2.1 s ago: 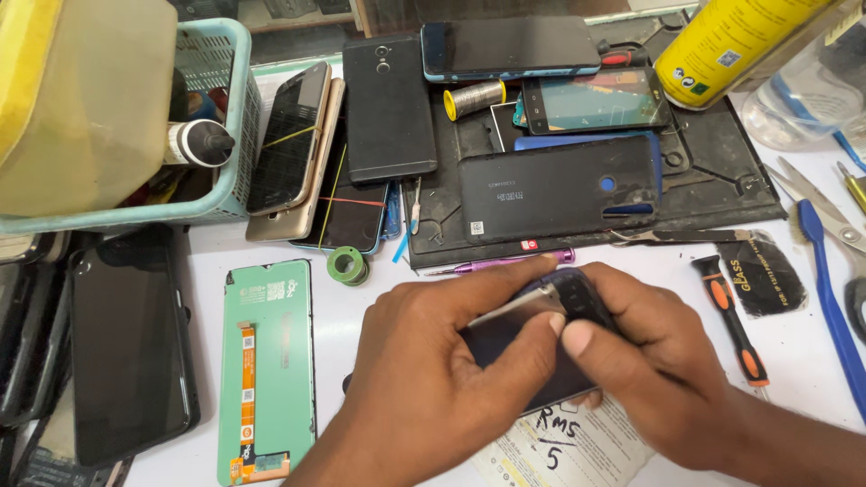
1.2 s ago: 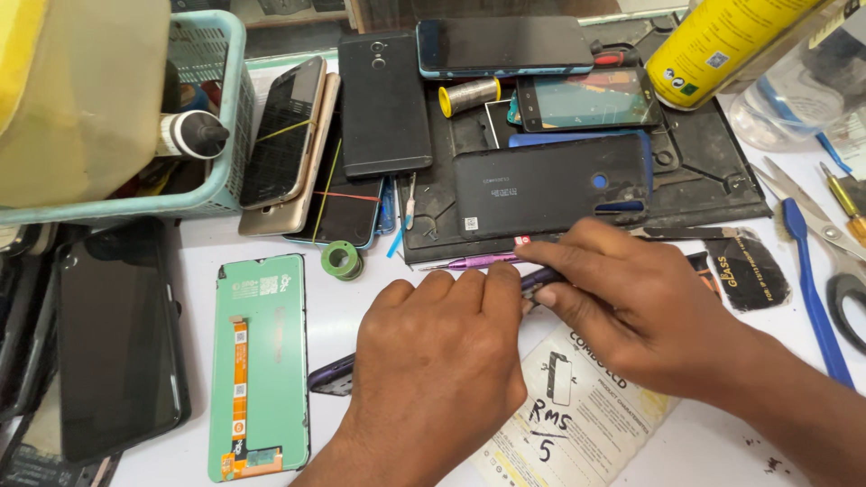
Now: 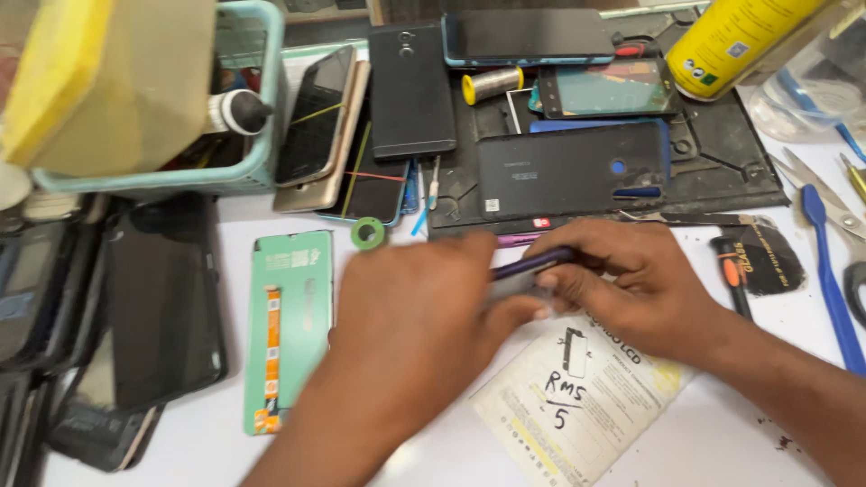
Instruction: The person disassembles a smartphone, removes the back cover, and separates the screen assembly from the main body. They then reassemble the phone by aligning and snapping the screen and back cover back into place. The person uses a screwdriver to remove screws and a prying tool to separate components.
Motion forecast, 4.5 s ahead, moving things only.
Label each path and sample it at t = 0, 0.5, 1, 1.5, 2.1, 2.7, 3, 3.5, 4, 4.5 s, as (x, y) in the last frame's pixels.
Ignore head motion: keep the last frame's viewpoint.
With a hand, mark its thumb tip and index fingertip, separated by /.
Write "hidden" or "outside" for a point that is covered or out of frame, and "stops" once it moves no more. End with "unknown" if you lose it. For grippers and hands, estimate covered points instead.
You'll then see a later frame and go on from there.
purple Realme smartphone: (474, 284) (486, 251) (486, 235) (490, 209) (490, 170) (546, 237) (545, 229) (552, 207) (512, 198) (511, 255)
left hand: (530, 315)/(475, 282) (370, 266)/(383, 240) (354, 239)/(368, 212) (366, 230)/(390, 206) (487, 218)/(499, 225) (530, 267)/(537, 279) (541, 270)/(534, 299) (556, 292)/(548, 298) (560, 215)/(562, 251) (492, 253)/(511, 247)
right hand: (551, 279)/(537, 256) (588, 238)/(577, 219) (593, 227)/(579, 206) (598, 205)/(576, 202) (600, 196)/(580, 206) (591, 200)/(571, 236) (599, 201)/(568, 232) (607, 193)/(581, 218) (547, 250)/(554, 226) (549, 245)/(536, 226)

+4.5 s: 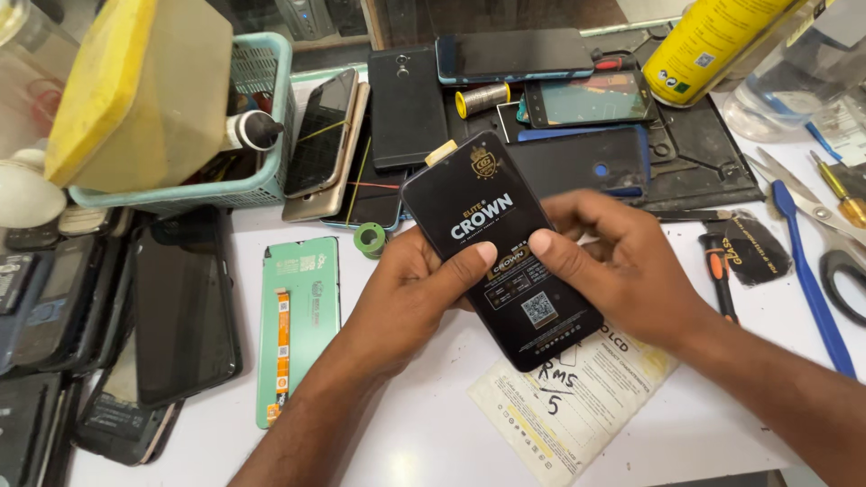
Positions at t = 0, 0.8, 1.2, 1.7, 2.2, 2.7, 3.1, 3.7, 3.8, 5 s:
purple Realme smartphone: (503, 253) (490, 225) (459, 208) (490, 249) (484, 283) (486, 277) (477, 272) (494, 285) (493, 284) (456, 250)
left hand: (486, 250)/(504, 245) (478, 243)/(494, 227) (447, 228)/(461, 218) (476, 265)/(494, 243) (497, 287)/(503, 275) (503, 286)/(492, 264) (506, 293)/(484, 259) (522, 305)/(496, 269) (520, 303)/(495, 267) (478, 256)/(469, 241)
right hand: (538, 242)/(526, 227) (533, 259)/(518, 260) (515, 306)/(501, 265) (558, 225)/(531, 242) (546, 265)/(528, 271) (525, 308)/(550, 340) (522, 300)/(550, 334) (546, 254)/(572, 293) (545, 253)/(569, 292) (503, 313)/(539, 335)

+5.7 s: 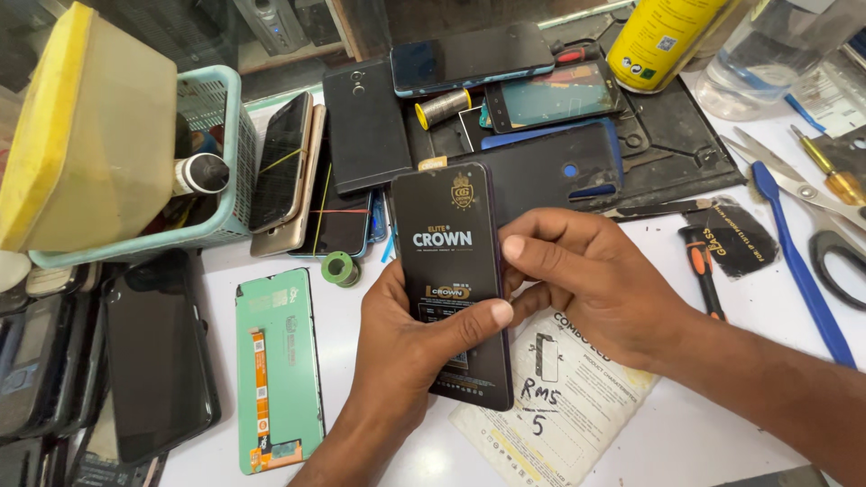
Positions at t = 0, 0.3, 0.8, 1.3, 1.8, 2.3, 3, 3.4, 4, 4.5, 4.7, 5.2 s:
purple Realme smartphone: (452, 284) (445, 281) (447, 283) (443, 285) (444, 285) (443, 286) (445, 287) (445, 287) (450, 285) (462, 271) (465, 267) (493, 250)
left hand: (502, 307)/(478, 270) (504, 307)/(468, 272) (509, 312)/(469, 271) (509, 313)/(469, 274) (509, 315)/(471, 275) (507, 315)/(470, 275) (509, 317)/(466, 275) (509, 317)/(469, 275) (511, 316)/(473, 272) (520, 300)/(476, 255) (503, 284)/(476, 256) (440, 249)/(485, 269)
right hand: (518, 241)/(499, 255) (520, 249)/(505, 259) (521, 252)/(509, 265) (519, 255)/(507, 269) (519, 255)/(507, 271) (517, 257)/(505, 270) (520, 257)/(505, 268) (520, 257)/(505, 268) (526, 254)/(509, 264) (537, 234)/(513, 249) (542, 226)/(506, 246) (546, 197)/(519, 213)

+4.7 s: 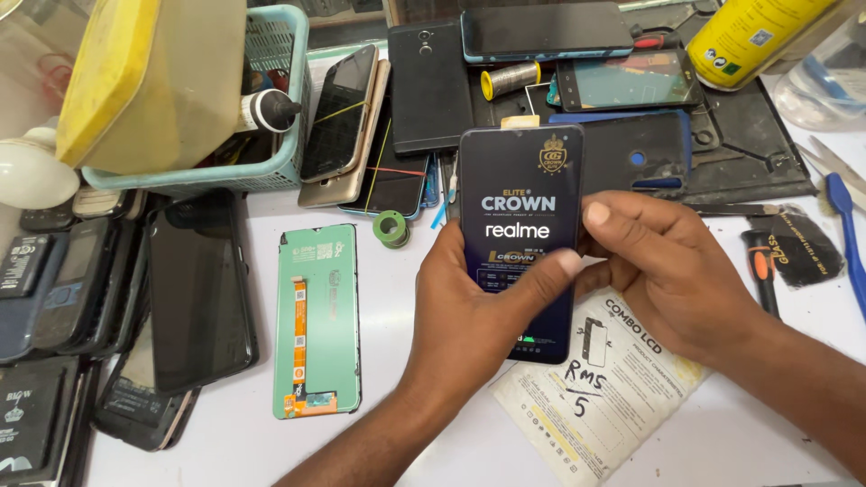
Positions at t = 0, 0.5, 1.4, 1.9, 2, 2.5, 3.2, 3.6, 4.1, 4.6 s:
purple Realme smartphone: (518, 243) (546, 231) (527, 224) (524, 214) (536, 215) (551, 223) (617, 269) (640, 291) (752, 238) (747, 250)
white Combo LCD paper sleeve: (602, 373) (602, 373) (609, 382) (549, 357) (513, 371) stops
left hand: (564, 262)/(532, 234) (495, 222)/(534, 249) (468, 215)/(507, 247) (474, 204)/(516, 235) (485, 215)/(525, 236) (510, 226)/(550, 249) (571, 256)/(604, 281) (610, 283)/(637, 300) (619, 327)/(623, 289) (605, 324)/(610, 295)
right hand: (603, 211)/(559, 229) (609, 183)/(575, 197) (685, 382)/(651, 336) (626, 365)/(639, 294) (602, 368)/(651, 270) (556, 365)/(654, 257) (680, 280)/(621, 252) (683, 190)/(651, 175) outside/(848, 130) outside/(830, 159)

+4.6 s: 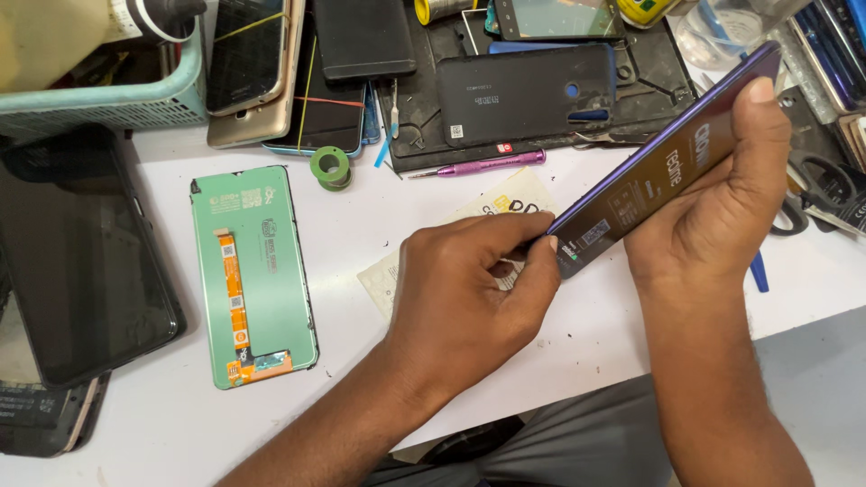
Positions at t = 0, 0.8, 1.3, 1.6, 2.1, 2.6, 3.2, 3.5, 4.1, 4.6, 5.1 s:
purple Realme smartphone: (663, 169) (623, 189) (622, 184) (614, 188) (583, 190) (586, 152) (607, 162) (598, 160) (649, 106) (513, 233) (498, 271)
white Combo LCD paper sleeve: (467, 250) (467, 250) (467, 250) (467, 250) (467, 250) (467, 250) (467, 250) (467, 250) (467, 250) (478, 295) (459, 329)
left hand: (551, 244)/(551, 219) (537, 230)/(538, 203) (538, 233)/(531, 194) (532, 223)/(535, 198) (556, 292)/(510, 152) (556, 273)/(481, 116) (592, 312)/(502, 108) (588, 312)/(499, 114) (529, 237)/(479, 192) (440, 342)/(402, 290) (435, 343)/(368, 235)
right hand: (763, 105)/(721, 89) (727, 118)/(679, 127) (723, 118)/(687, 132) (705, 115)/(674, 122) (676, 108)/(642, 106) (702, 158)/(621, 113) (678, 240)/(568, 141) (644, 255)/(587, 137) (704, 179)/(630, 97) (546, 302)/(527, 224) (528, 318)/(483, 249)

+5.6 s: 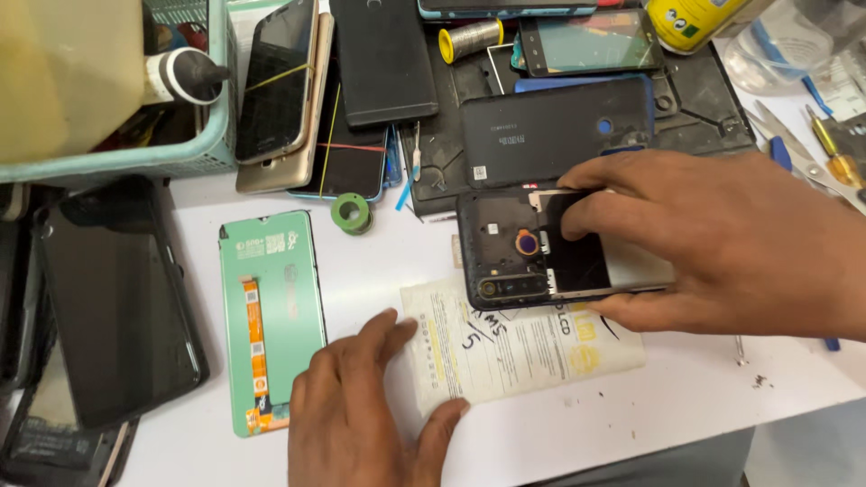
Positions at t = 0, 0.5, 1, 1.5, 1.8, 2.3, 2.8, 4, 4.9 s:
purple Realme smartphone: (575, 245) (579, 263) (604, 223) (622, 221) (637, 212) (646, 208) (648, 208) (523, 350) (520, 366)
white Combo LCD paper sleeve: (521, 338) (519, 344) (534, 334) (526, 331) (523, 320) (520, 317) (532, 321) (471, 303) (471, 303)
left hand: (453, 408)/(385, 310) (463, 388)/(423, 315) (491, 336)/(495, 326) (507, 416)/(479, 317) (490, 385)/(477, 323) (453, 356)/(468, 318) (447, 377)/(469, 330) (461, 453)/(394, 299) (458, 448)/(409, 323)
right hand: (611, 309)/(572, 222) (615, 326)/(579, 241) (642, 284)/(617, 195) (663, 288)/(633, 196) (671, 279)/(649, 190) (683, 279)/(658, 188) (682, 284)/(654, 191) (568, 412)/(522, 332) (612, 422)/(576, 299)

